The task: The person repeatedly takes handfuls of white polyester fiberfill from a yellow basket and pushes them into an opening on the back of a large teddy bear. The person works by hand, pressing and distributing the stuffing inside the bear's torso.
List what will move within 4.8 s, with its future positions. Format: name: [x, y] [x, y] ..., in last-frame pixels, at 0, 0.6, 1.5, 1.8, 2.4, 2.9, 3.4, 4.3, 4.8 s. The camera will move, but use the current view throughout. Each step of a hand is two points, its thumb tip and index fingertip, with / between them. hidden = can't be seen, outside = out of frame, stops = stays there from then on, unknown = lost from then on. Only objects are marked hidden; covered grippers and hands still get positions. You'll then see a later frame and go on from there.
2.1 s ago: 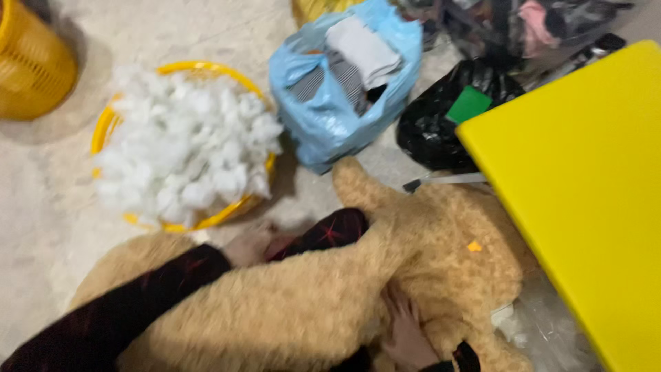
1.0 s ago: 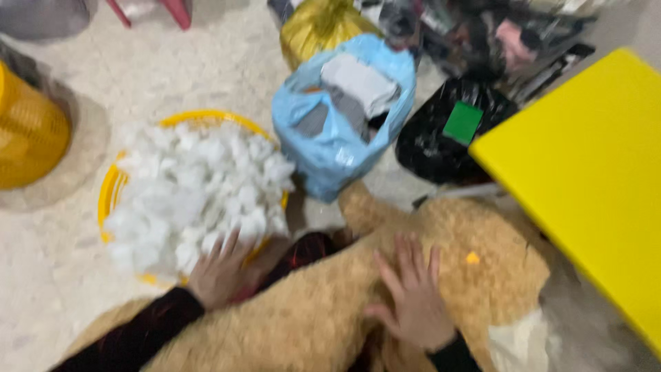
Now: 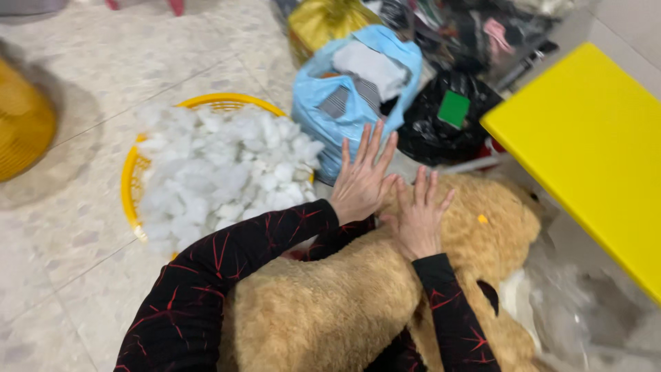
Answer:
large tan teddy bear: [382, 269] [405, 268] [394, 250] [394, 250] [394, 250] [394, 250] [394, 250] [388, 259] [399, 263]
large handful of white fiberfill: hidden hidden hidden [281, 150] [251, 126] [378, 152] [445, 286] [413, 283] [429, 282]
left hand: [394, 178]/[392, 135] [454, 263]/[458, 224] [279, 168]/[271, 148] [269, 156]/[273, 148] [207, 114]/[223, 106] [366, 136]/[377, 136] [436, 255]/[441, 260] [389, 262]/[415, 252] [392, 256]/[407, 250]
right hand: [383, 218]/[398, 178] [441, 265]/[472, 239] [300, 176]/[298, 140] [279, 168]/[285, 130] [268, 122]/[269, 112] [395, 156]/[399, 142] [464, 286]/[471, 281] [406, 270]/[406, 260] [436, 290]/[447, 276]

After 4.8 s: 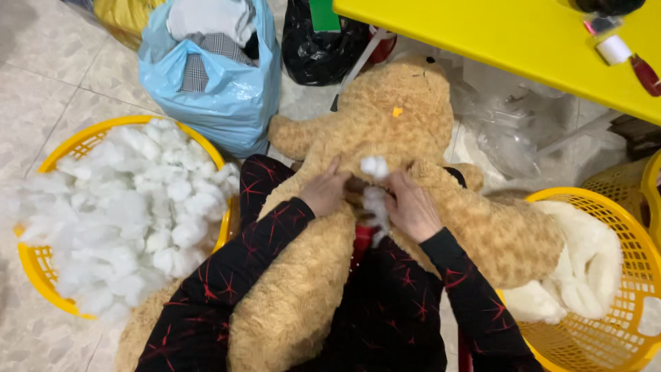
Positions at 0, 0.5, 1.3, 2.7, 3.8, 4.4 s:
large tan teddy bear: [346, 196] [346, 201] [289, 262] [341, 198] [355, 211] [353, 203]
large handful of white fiberfill: [375, 196] [359, 193] hidden hidden hidden hidden
left hand: [334, 195]/[345, 181] [339, 199]/[352, 180] [183, 175]/[132, 177] [347, 179]/[329, 168] [321, 168]/[315, 176] [303, 140]/[301, 142]
right hand: [384, 200]/[387, 181] [373, 212]/[368, 185] [226, 189]/[195, 157] [350, 182]/[355, 150] [349, 185]/[348, 189] [362, 197]/[361, 197]

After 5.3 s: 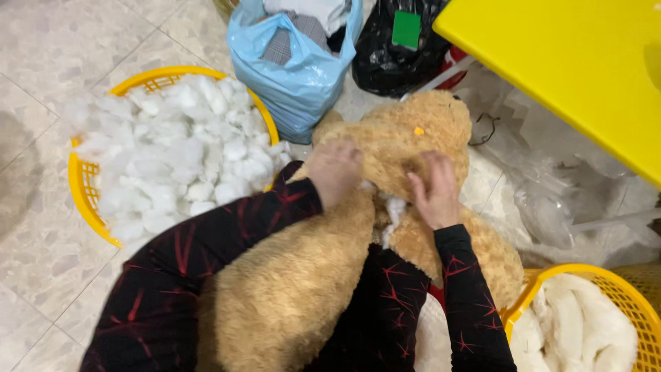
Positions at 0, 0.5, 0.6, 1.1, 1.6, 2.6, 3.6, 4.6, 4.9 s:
large tan teddy bear: [356, 202] [354, 197] [355, 193] [355, 193] [355, 193] [335, 204] [347, 211] [362, 203] [362, 203]
white fiberfill clump: hidden hidden hidden [193, 138] [198, 103] [350, 206] hidden hidden hidden
left hand: [353, 167]/[354, 156] [309, 167]/[300, 121] [244, 118]/[219, 76] [180, 146]/[181, 134] [188, 103]/[191, 89] [326, 241]/[327, 245] [253, 91]/[250, 65] [183, 121]/[180, 117] [194, 120]/[183, 99]
right hand: [414, 175]/[422, 160] [365, 174]/[359, 162] [293, 136]/[283, 95] [207, 165]/[190, 110] [209, 119]/[198, 85] [366, 202]/[367, 198] [325, 183]/[341, 120] [222, 136]/[217, 109] [220, 120]/[219, 105]

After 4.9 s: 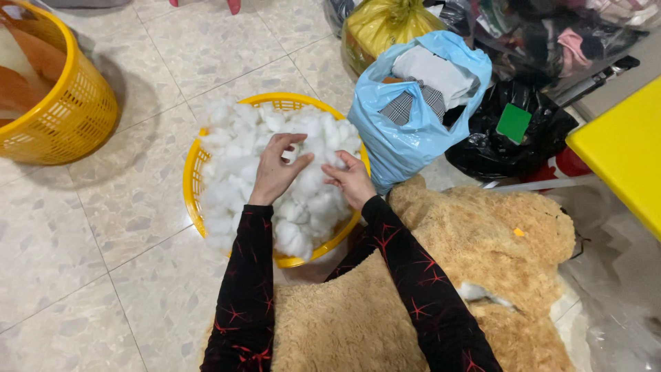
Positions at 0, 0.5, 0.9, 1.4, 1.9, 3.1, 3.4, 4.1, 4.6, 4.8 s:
large tan teddy bear: [434, 269] [434, 269] [426, 275] [413, 271] [426, 272] [407, 261] [401, 264] [403, 250] [399, 275] [403, 277]
white fiberfill clump: [322, 160] [435, 170] [517, 309] [455, 280] hidden hidden hidden hidden hidden hidden
white fiberfill clump: hidden hidden hidden hidden hidden [298, 163] [386, 179] [456, 291] [458, 287] hidden
left hand: [306, 160]/[302, 141] [411, 178]/[410, 131] [465, 294]/[460, 292] [442, 274]/[465, 272] [377, 185]/[396, 166] [301, 162]/[298, 146] [387, 173]/[392, 167] [456, 291]/[462, 279] [439, 287]/[444, 283] [469, 223]/[469, 212]
right hand: [324, 164]/[325, 151] [448, 181]/[456, 166] [523, 321]/[530, 310] [463, 298]/[471, 281] [443, 255]/[445, 219] [487, 292]/[501, 262] [505, 278]/[506, 272] [492, 274]/[494, 258] [482, 213]/[494, 184] [478, 190]/[521, 153]

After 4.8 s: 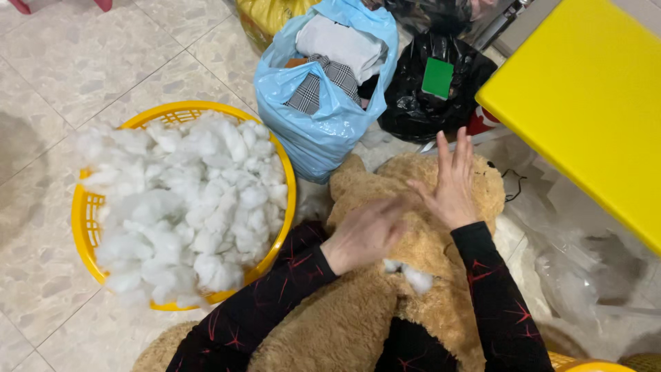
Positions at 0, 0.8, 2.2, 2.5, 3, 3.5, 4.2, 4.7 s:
large tan teddy bear: [377, 269] [377, 269] [377, 269] [377, 269] [370, 241] [373, 242] [367, 242] [369, 262]
small white fiberfill tuft: [374, 139] hidden [427, 193] [442, 266] hidden hidden hidden hidden
left hand: [400, 222]/[401, 207] [385, 150]/[378, 128] [436, 193]/[437, 184] [455, 248]/[445, 245] [403, 244]/[412, 233] [375, 219]/[370, 215] [332, 209]/[326, 211] [393, 333]/[414, 291]
right hand: [407, 180]/[440, 133] [383, 151]/[390, 120] [437, 233]/[433, 203] [453, 265]/[456, 260] [400, 258]/[401, 249] [428, 276]/[434, 277] [436, 262]/[439, 264] [414, 284]/[415, 284]

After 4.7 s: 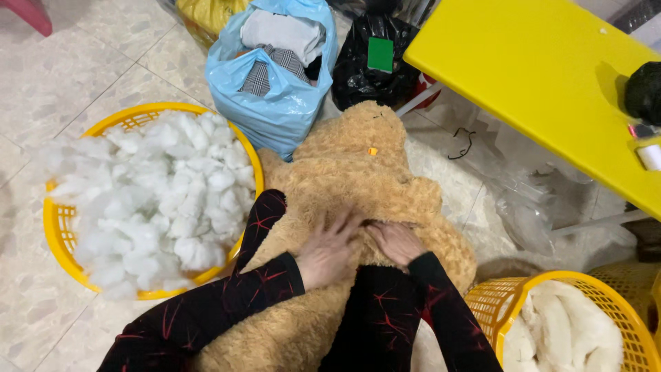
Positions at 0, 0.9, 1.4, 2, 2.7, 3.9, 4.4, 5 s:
large tan teddy bear: [336, 227] [345, 213] [345, 213] [345, 213] [341, 223] [333, 231] [346, 218] [346, 218]
white fiberfill clump: hidden hidden [171, 158] [262, 143] hidden hidden hidden hidden
left hand: [349, 268]/[364, 229] [189, 197]/[186, 186] [160, 167]/[158, 152] [222, 146]/[265, 133] [355, 210]/[379, 199] [312, 192]/[322, 170] [173, 175]/[157, 159] [151, 152]/[147, 150]
right hand: [369, 230]/[373, 232] [207, 196]/[195, 160] [168, 176]/[165, 147] [267, 159]/[272, 128] [376, 226]/[371, 211] [381, 205]/[392, 168] [210, 183]/[197, 143] [213, 191]/[212, 154]

